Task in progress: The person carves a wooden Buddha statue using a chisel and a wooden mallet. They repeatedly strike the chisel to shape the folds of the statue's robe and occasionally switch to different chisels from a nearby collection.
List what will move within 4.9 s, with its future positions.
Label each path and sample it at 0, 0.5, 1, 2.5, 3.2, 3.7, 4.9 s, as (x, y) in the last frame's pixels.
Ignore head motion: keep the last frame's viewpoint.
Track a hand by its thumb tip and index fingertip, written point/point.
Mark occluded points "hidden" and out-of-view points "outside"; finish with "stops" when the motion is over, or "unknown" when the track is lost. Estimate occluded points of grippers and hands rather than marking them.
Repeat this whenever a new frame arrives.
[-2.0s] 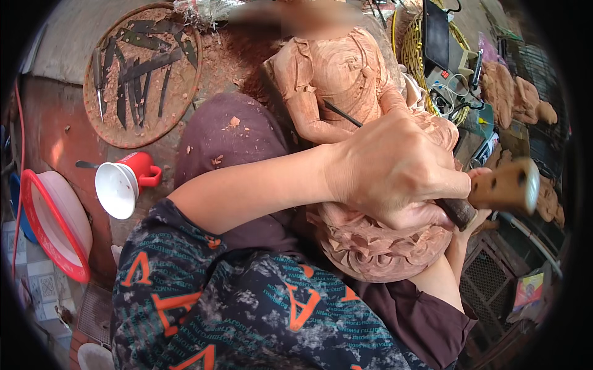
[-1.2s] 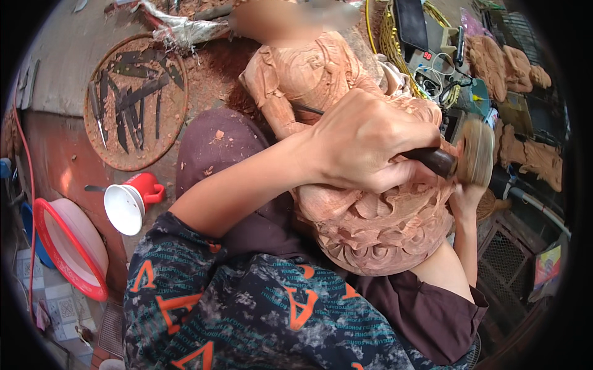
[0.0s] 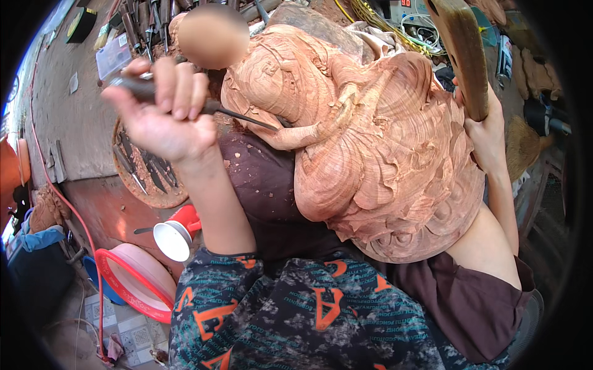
long flat wooden mallet: (465, 55) (463, 53) hidden outside (397, 1) (451, 33) (450, 49)
narrow chisel with dark wooden handle: (185, 102) (195, 99) (203, 79) (216, 129) (206, 77) (116, 172) (151, 121)
left hand: (97, 97)/(137, 69) (135, 113)/(201, 48) (139, 70)/(202, 39) (215, 162)/(239, 88) (227, 78)/(241, 57) (61, 225)/(57, 160) (87, 138)/(90, 81)
right hand: (463, 110)/(461, 69) (461, 91)/(456, 62) outside (438, 40)/outside (454, 51)/outside (454, 88)/(456, 50) (460, 102)/(459, 60)

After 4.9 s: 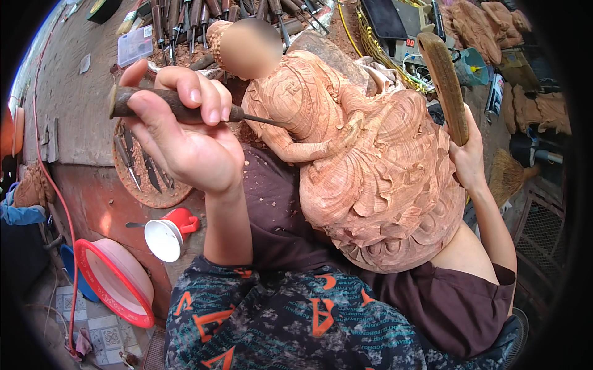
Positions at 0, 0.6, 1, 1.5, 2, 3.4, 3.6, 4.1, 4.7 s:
narrow chisel with dark wooden handle: (195, 108) (233, 149) (237, 148) (243, 140) (233, 146) (221, 175) (193, 183) (194, 167) (216, 171)
left hand: (127, 105)/(142, 52) (224, 157)/(222, 141) (229, 155)/(223, 141) (230, 152)/(229, 135) (209, 156)/(217, 141) (242, 173)/(223, 165) (209, 179)/(188, 174) (175, 171)/(179, 148) (220, 171)/(198, 159)

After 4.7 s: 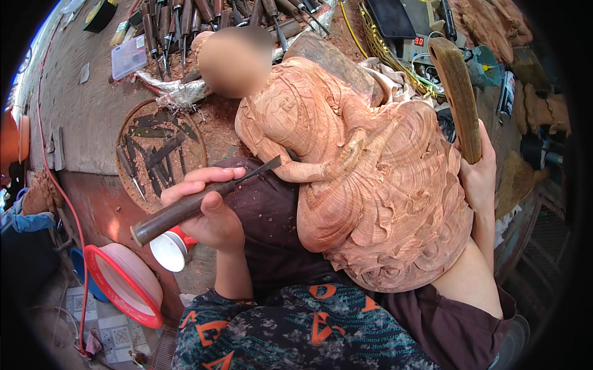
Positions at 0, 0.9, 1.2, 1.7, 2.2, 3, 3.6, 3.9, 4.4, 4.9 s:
long flat wooden mallet: (459, 97) (449, 99) (444, 94) (446, 91) (450, 92) (440, 100) stops
narrow chisel with dark wooden handle: (208, 197) (222, 196) (233, 189) (172, 204) (169, 192) hidden hidden hidden hidden hidden
left hand: (211, 199)/(192, 183) (222, 191)/(202, 184) (234, 182)/(217, 180) (133, 220)/(139, 171) (147, 179)/(143, 150) (248, 19)/(256, 2) (196, 20)/outside (151, 33)/outside (137, 47)/(133, 18) (148, 57)/(151, 35)
right hand: (457, 153)/(462, 114) (450, 149)/(459, 115) (449, 150)/(455, 111) (450, 145)/(455, 107) (455, 145)/(460, 105) (445, 150)/(451, 114) stops

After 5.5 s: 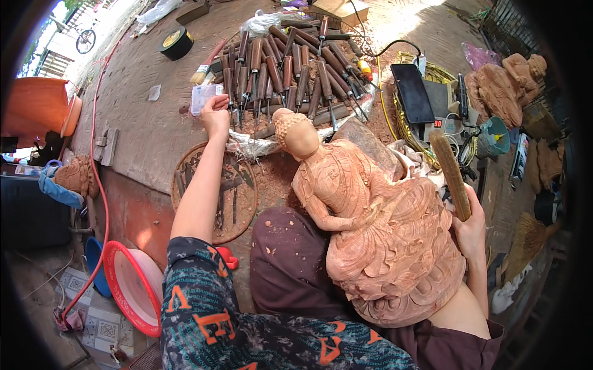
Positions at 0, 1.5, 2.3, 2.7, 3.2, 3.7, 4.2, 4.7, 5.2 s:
left hand: (222, 111)/(226, 94) (264, 123)/(264, 113) (259, 116)/(260, 110) (284, 77)/(286, 69) (259, 88)/(251, 83) (265, 92)/(253, 91) (260, 94)/(253, 89) (284, 92)/(285, 89) (300, 87)/(300, 86)

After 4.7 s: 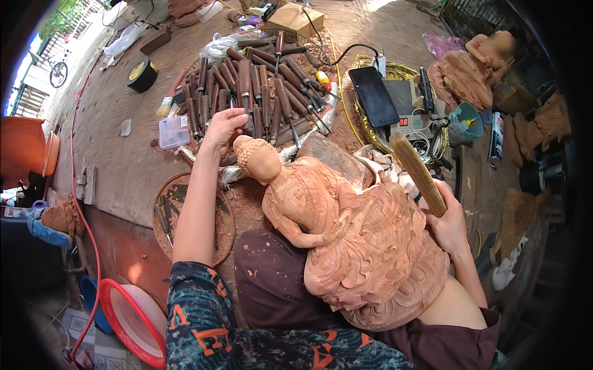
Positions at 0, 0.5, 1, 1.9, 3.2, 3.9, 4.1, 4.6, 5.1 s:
carved wooden Buddha statue: (350, 229) (351, 230) (355, 227) (352, 229) (357, 218) (354, 229) stops
long flat wooden mallet: (419, 174) (421, 174) (423, 171) (423, 171) (429, 150) (332, 365) (328, 360) (320, 356) (318, 355)
wide flared chisel with brown wooden handle: hidden hidden hidden hidden (230, 222) (282, 264) stops
left hand: (245, 115)/(247, 112) (260, 108)/(261, 107) (222, 142)/(216, 135) (204, 116)/(207, 112) (240, 228)/(234, 202) (298, 262)/(276, 259) (298, 258)/(284, 256) (295, 259)/(283, 255) unknown
right hand: (426, 212)/(429, 182) (428, 212)/(429, 182) (429, 213)/(430, 182) (428, 212)/(429, 181) (432, 191)/(437, 160) (344, 362)/(307, 358) (339, 359)/(302, 354) (333, 355)/(296, 348) (331, 354)/(298, 347)

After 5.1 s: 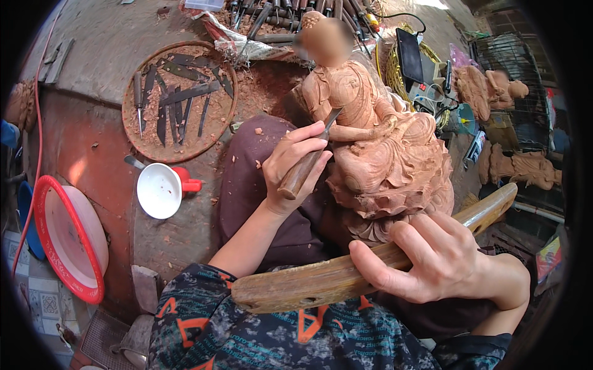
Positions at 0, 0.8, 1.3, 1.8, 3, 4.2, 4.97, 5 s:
long flat wooden mallet: (380, 261) (391, 242) (404, 203) (437, 254) (514, 177) (502, 167) (512, 176) (513, 176)
wide flared chisel with brown wooden handle: (308, 150) (305, 146) (305, 138) (364, 176) (417, 114) (414, 131) (412, 119) (412, 117)
right hand: (387, 262)/(361, 248) (391, 234)/(372, 215) (384, 187)/(378, 174) (452, 210)/(456, 200) (464, 178)/(484, 162) (457, 183)/(469, 171) (460, 179)/(475, 170) (460, 178)/(476, 168)

